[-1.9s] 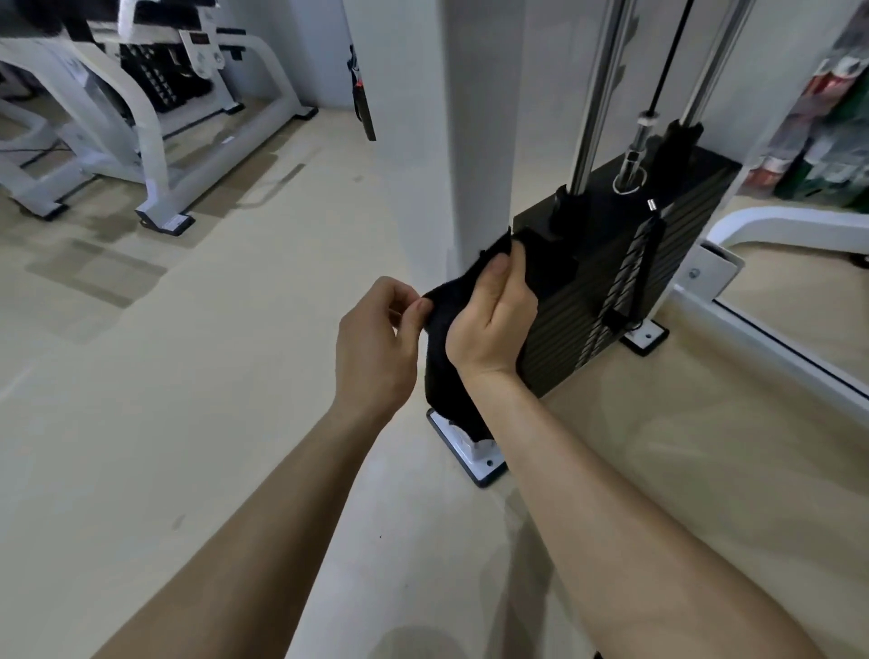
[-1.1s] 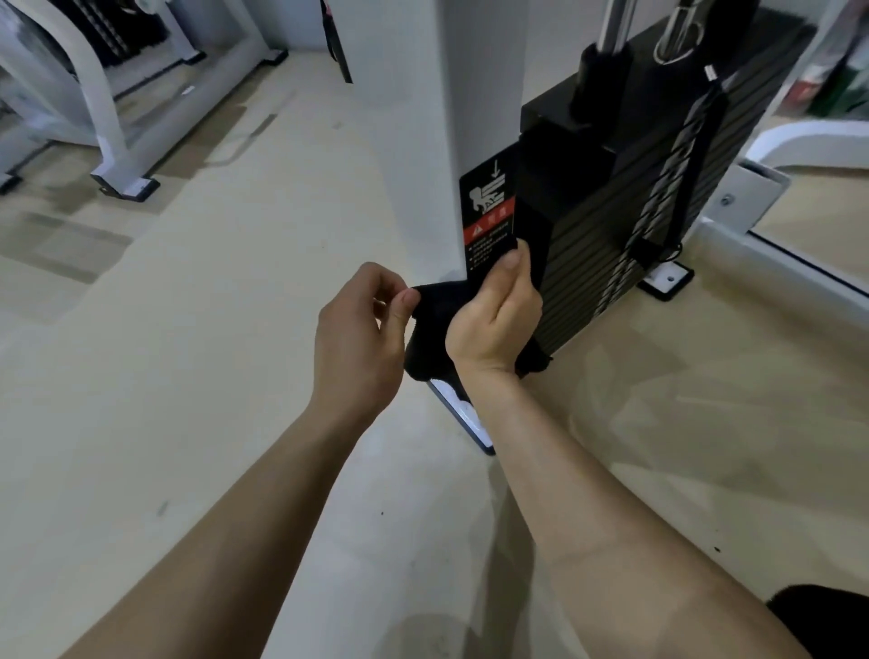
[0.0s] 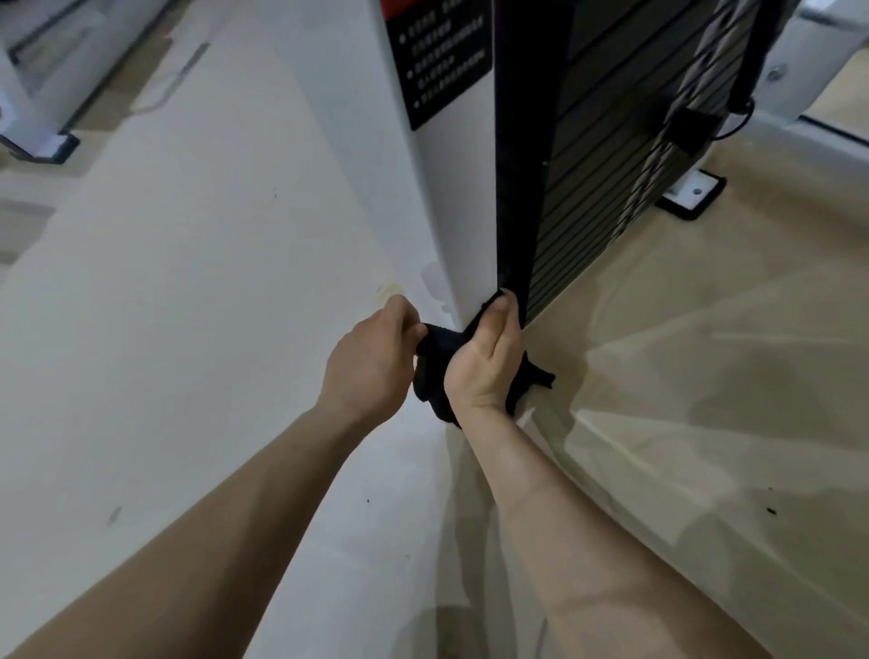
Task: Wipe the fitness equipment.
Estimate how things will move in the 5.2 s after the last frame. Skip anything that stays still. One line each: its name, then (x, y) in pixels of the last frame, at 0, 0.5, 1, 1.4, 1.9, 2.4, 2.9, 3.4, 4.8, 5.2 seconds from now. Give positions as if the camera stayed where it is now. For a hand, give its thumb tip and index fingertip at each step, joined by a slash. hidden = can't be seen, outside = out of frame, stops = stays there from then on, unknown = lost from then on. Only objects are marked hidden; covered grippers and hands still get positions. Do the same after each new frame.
black cleaning cloth: (437, 364) (453, 385) (349, 236) hidden hidden hidden hidden hidden hidden hidden
left hand: (409, 320)/(407, 335) (418, 357)/(411, 371) (261, 181)/(248, 211) unknown
right hand: (503, 300)/(474, 288) (499, 330)/(484, 322) (490, 62)/(486, 52) unknown

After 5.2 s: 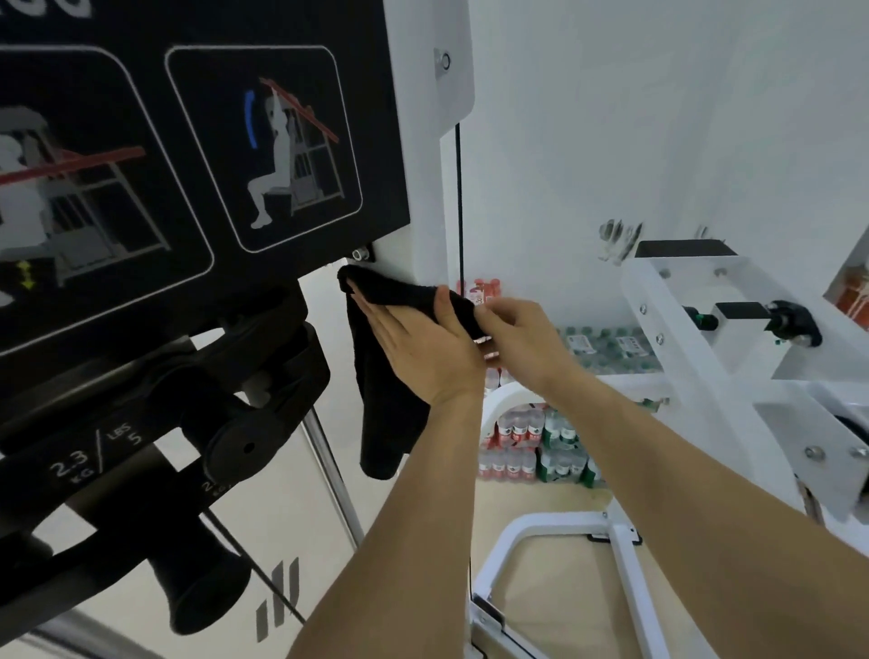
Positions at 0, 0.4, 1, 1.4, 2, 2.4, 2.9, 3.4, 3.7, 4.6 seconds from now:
black cleaning cloth: (387, 367) (388, 372) (384, 389) (391, 444) (388, 434) (392, 449) (399, 461) (406, 458) (408, 473) (413, 534)
left hand: (431, 281)/(363, 287) (434, 268)/(355, 270) (443, 302)/(363, 295) (447, 380)/(381, 368) (449, 379)/(389, 359) (452, 403)/(401, 380) (454, 427)/(410, 401) (455, 435)/(410, 403) (455, 445)/(413, 415) (460, 500)/(418, 486)
right hand: (477, 308)/(467, 333) (503, 321)/(484, 319) (490, 422)/(495, 404) (479, 481)/(474, 465) (487, 474)/(465, 445) (476, 467)/(459, 445) (481, 481)/(473, 459) (465, 494)/(458, 496) (459, 502)/(450, 521) (480, 540)/(468, 523)

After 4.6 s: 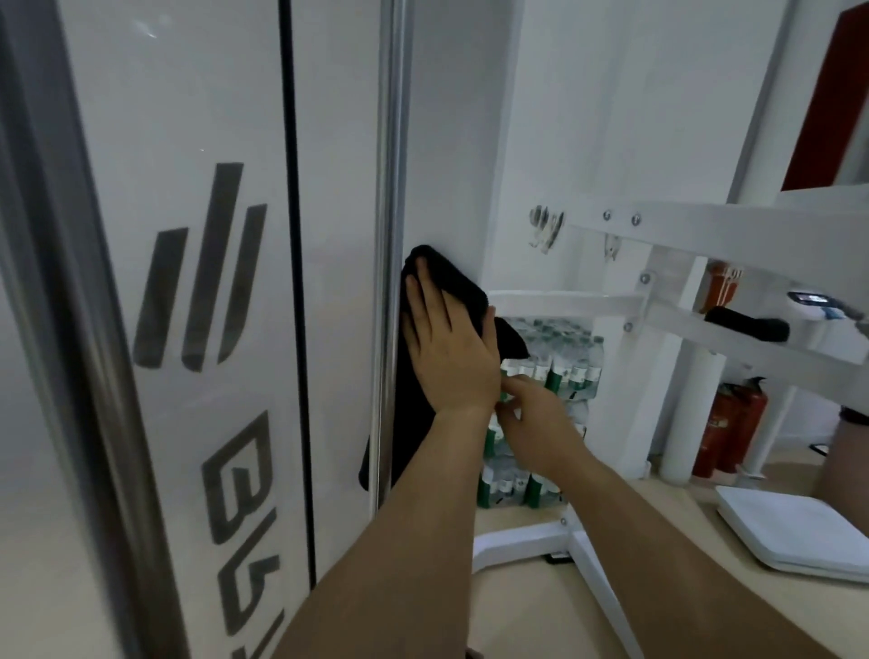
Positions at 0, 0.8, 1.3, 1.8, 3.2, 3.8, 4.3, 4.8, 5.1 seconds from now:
black cleaning cloth: (410, 380) (406, 437) (405, 492) (403, 574) outside outside outside outside outside
left hand: (485, 308)/(431, 275) (480, 375)/(433, 348) (459, 440)/(436, 414) (461, 505)/(409, 493) outside outside outside outside outside
right hand: (502, 400)/(480, 385) (510, 471)/(480, 452) (510, 515)/(488, 485) (498, 551)/(472, 521) outside outside outside outside outside

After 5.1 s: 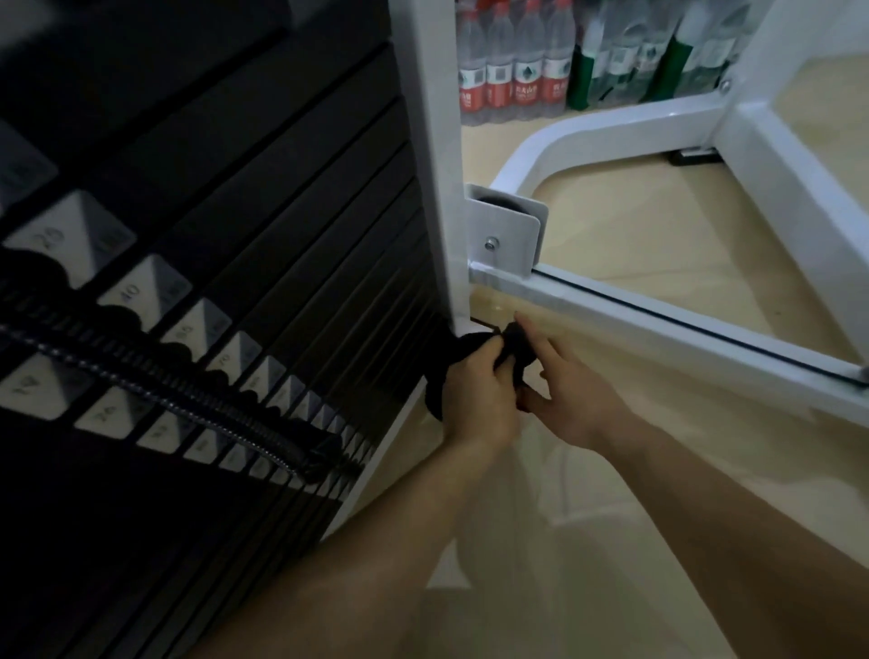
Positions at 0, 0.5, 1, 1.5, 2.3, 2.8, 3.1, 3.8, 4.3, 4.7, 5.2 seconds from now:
black cleaning cloth: (462, 351) (504, 374) (487, 373) (468, 328) (437, 362) (425, 400) (417, 406) (312, 583) (258, 655) outside hidden
left hand: (507, 351)/(520, 344) (480, 367)/(471, 346) (484, 395)/(485, 379) (436, 435)/(447, 428) (408, 503)/(428, 498) (361, 580)/(378, 578) (324, 656)/(340, 646) outside outside outside unknown
right hand: (514, 386)/(519, 313) (513, 380)/(503, 371) (489, 378)/(480, 366) (449, 342)/(460, 320) (428, 376)/(441, 336) (392, 427)/(414, 389) (390, 430)/(413, 394) (277, 619)/(317, 558) outside/(248, 646) outside unknown

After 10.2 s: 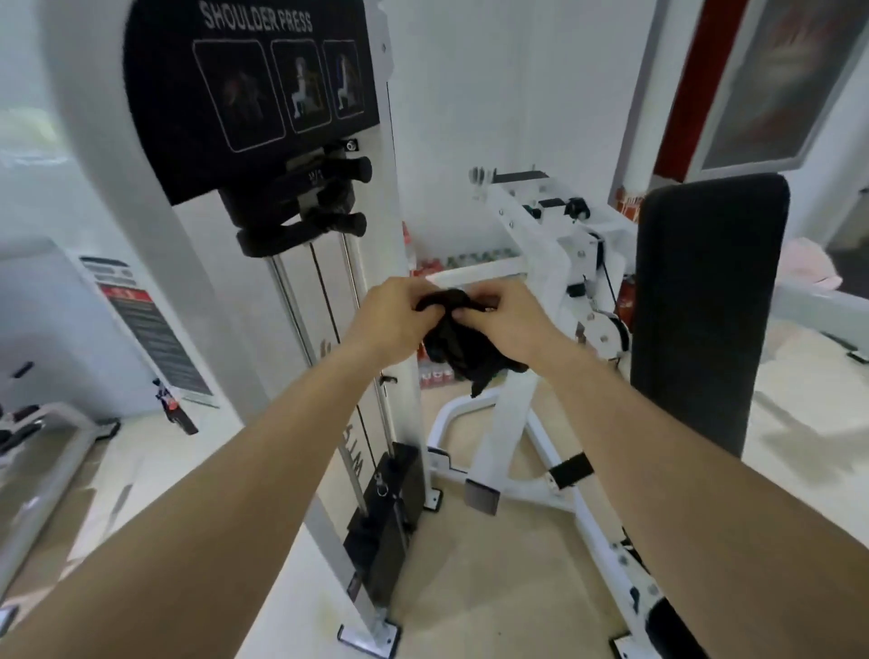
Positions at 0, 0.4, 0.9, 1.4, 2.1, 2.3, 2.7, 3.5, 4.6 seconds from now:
black cleaning cloth: (462, 342) (432, 564) outside (453, 600) (489, 505) (491, 486) (488, 486) (511, 493) (503, 493)
left hand: (437, 305)/(446, 295) (409, 486)/(389, 491) (417, 621)/(422, 616) (433, 587)/(437, 584) (477, 481)/(473, 478) (475, 464)/(478, 463) (485, 480)/(482, 474) (511, 481)/(505, 485) (500, 480)/(497, 480)
right hand: (453, 313)/(453, 311) (413, 520)/(436, 519) (460, 639)/(462, 651) (466, 574)/(466, 577) (501, 481)/(508, 481) (507, 468)/(512, 461) (491, 479)/(497, 482) (517, 481)/(522, 490) (510, 481)/(515, 488)

